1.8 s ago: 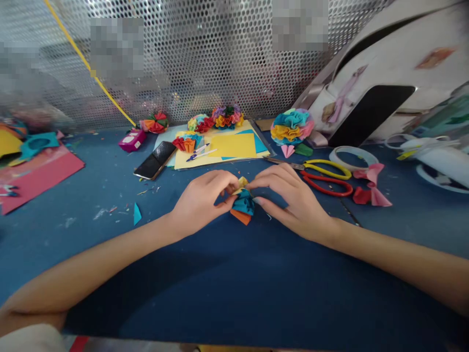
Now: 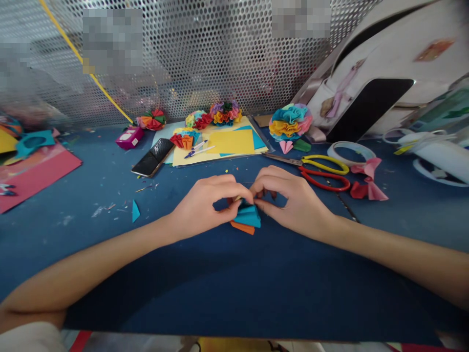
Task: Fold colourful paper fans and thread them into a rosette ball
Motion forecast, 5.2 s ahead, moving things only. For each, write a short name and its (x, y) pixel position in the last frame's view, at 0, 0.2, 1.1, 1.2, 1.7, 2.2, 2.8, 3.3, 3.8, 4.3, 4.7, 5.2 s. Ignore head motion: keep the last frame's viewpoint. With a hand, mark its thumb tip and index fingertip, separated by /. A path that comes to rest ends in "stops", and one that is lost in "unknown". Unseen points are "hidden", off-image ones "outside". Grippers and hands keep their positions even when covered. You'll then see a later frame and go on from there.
left hand: (235, 199)/(250, 205) (235, 199)/(247, 205) (240, 199)/(247, 194) (243, 198)/(245, 191) (244, 202)/(242, 193) (244, 205)/(242, 196) (244, 207)/(245, 198) (246, 210)/(243, 193) (247, 213)/(246, 197) (246, 212)/(243, 195) (245, 208)/(246, 192) (242, 206)/(251, 194)
right hand: (255, 196)/(255, 202) (254, 197)/(254, 202) (252, 197)/(256, 204) (253, 196)/(256, 203) (250, 198)/(254, 203) (248, 200)/(253, 204) (247, 198)/(255, 202) (250, 201)/(252, 201) stops

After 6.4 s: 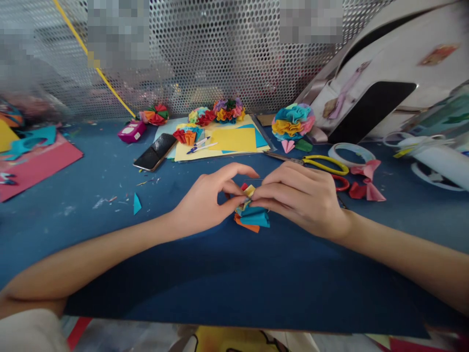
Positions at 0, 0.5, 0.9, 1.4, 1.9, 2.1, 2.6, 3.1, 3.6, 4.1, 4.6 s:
multicoloured folded paper fan bundle: (251, 211) (252, 211) (252, 211) (252, 212) (246, 206) (240, 183) (233, 188) (233, 192) (234, 192) (234, 193) (238, 202)
thin silver needle: hidden hidden hidden hidden hidden hidden (275, 187) (266, 181) (261, 178) (255, 178) (251, 187)
left hand: (243, 198)/(256, 180) (242, 202)/(260, 171) (240, 199)/(259, 170) (242, 205)/(263, 172) (244, 186)/(250, 178) (232, 169)/(231, 169) (229, 171)/(231, 173) (230, 177)/(235, 179) (231, 180)/(237, 183) (231, 180)/(238, 182) (243, 190)/(246, 192)
right hand: (253, 198)/(254, 199) (255, 197)/(254, 199) (253, 197)/(254, 197) (251, 195)/(254, 196) (260, 172)/(254, 174) (255, 179)/(255, 177) (266, 172)/(267, 175) (267, 172)/(268, 172) (273, 167)/(278, 172) (267, 175)/(269, 180) (264, 185)/(262, 194)

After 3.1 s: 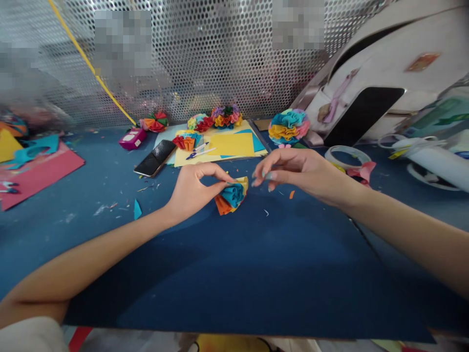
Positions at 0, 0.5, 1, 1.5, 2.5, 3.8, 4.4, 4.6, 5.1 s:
multicoloured folded paper fan bundle: (232, 196) (232, 196) (233, 197) (237, 205) (237, 208) (227, 208) (215, 208) (216, 207) (222, 208)
thin silver needle: (263, 185) (258, 182) (252, 182) (249, 191) (249, 193) (242, 191) (231, 187) stops
left hand: (228, 181)/(233, 184) (229, 184)/(236, 187) (229, 185)/(237, 186) (241, 194)/(244, 196) (242, 194)/(247, 199) (230, 194)/(232, 198) (224, 189)/(224, 191) (226, 190)/(224, 183) (232, 194)/(230, 187)
right hand: (264, 176)/(265, 176) (269, 171)/(274, 176) (264, 179)/(265, 184) (261, 188)/(260, 198) (264, 192)/(258, 202) (249, 186)/(248, 195) (237, 180)/(240, 186) (237, 182)/(238, 188) (241, 184)/(239, 193)

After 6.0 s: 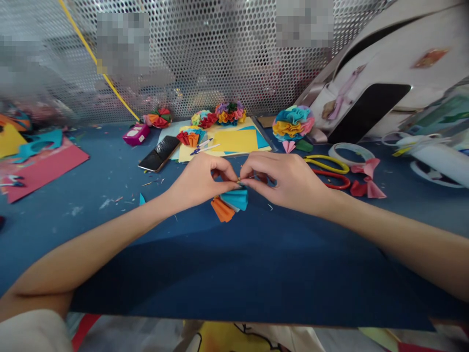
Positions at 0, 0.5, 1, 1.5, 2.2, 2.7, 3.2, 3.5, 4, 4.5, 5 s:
multicoloured folded paper fan bundle: (230, 200) (229, 200) (229, 197) (233, 194) (245, 204) (245, 192) (245, 187) (246, 183) (246, 188) (247, 190) (255, 193)
thin silver needle: (242, 180) (241, 180) hidden hidden (251, 173) (265, 183) (265, 184) (266, 185) (265, 191) stops
left hand: (237, 185)/(236, 187) (232, 183)/(236, 187) (230, 181)/(236, 185) (233, 179)/(234, 181) (241, 183)/(244, 185) (230, 183)/(232, 181) (233, 179)/(234, 176) (226, 171)/(239, 175) (226, 172)/(238, 179) (229, 174)/(241, 179) (243, 220)/(251, 166)
right hand: (244, 179)/(246, 182) (241, 179)/(244, 181) (244, 176)/(246, 184) (242, 175)/(248, 179) (254, 158)/(267, 169) (260, 164)/(271, 178) (262, 169)/(272, 181) (263, 170)/(272, 180) (265, 169)/(262, 175) (265, 179)/(255, 171) (259, 216)/(244, 173)

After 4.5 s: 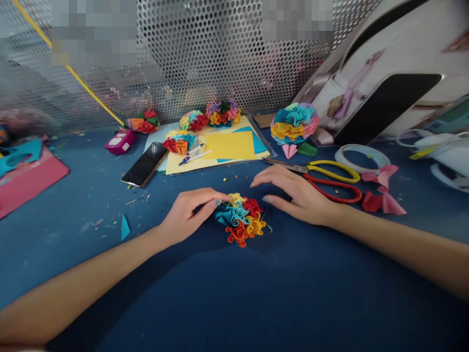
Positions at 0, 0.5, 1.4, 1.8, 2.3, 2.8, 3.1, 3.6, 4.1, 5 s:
multicoloured folded paper fan bundle: (240, 218) (250, 224) (246, 218) (246, 218) (246, 221) (247, 221) (245, 227) (244, 226) (244, 230) (249, 238)
left hand: (219, 199)/(234, 202) (236, 258)/(245, 190) (234, 218)/(218, 205) (233, 216)/(227, 206) (231, 213)/(235, 207) (231, 214)/(234, 209) (228, 214)/(231, 209) (228, 213)/(227, 205) (227, 214)/(251, 191) (241, 224)/(255, 194)
right hand: (263, 201)/(251, 190) (256, 250)/(236, 198) (249, 233)/(237, 192) (248, 226)/(240, 191) (248, 227)/(239, 195) (247, 229)/(233, 195) (247, 242)/(227, 201) (245, 243)/(228, 200) (254, 225)/(243, 210) (250, 220)/(251, 224)

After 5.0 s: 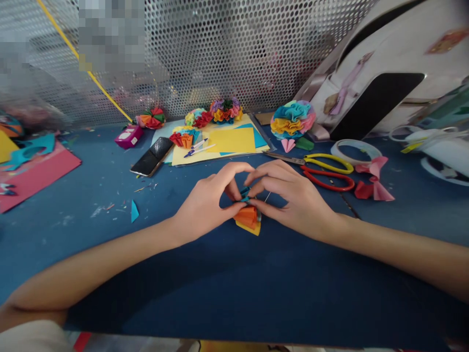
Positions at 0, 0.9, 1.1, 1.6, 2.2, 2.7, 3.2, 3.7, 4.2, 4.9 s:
multicoloured folded paper fan bundle: (248, 213) (249, 218) (249, 218) (249, 218) (251, 220) (252, 221) (251, 220) (253, 218) (256, 219) (254, 225)
left hand: (241, 203)/(254, 174) (246, 204)/(242, 205) (238, 198)/(246, 203) (246, 206)/(247, 200) (253, 212)/(247, 200) (256, 211)/(246, 199) (253, 214)/(246, 197) (244, 206)/(258, 183) (249, 208)/(261, 177) (249, 210)/(261, 174)

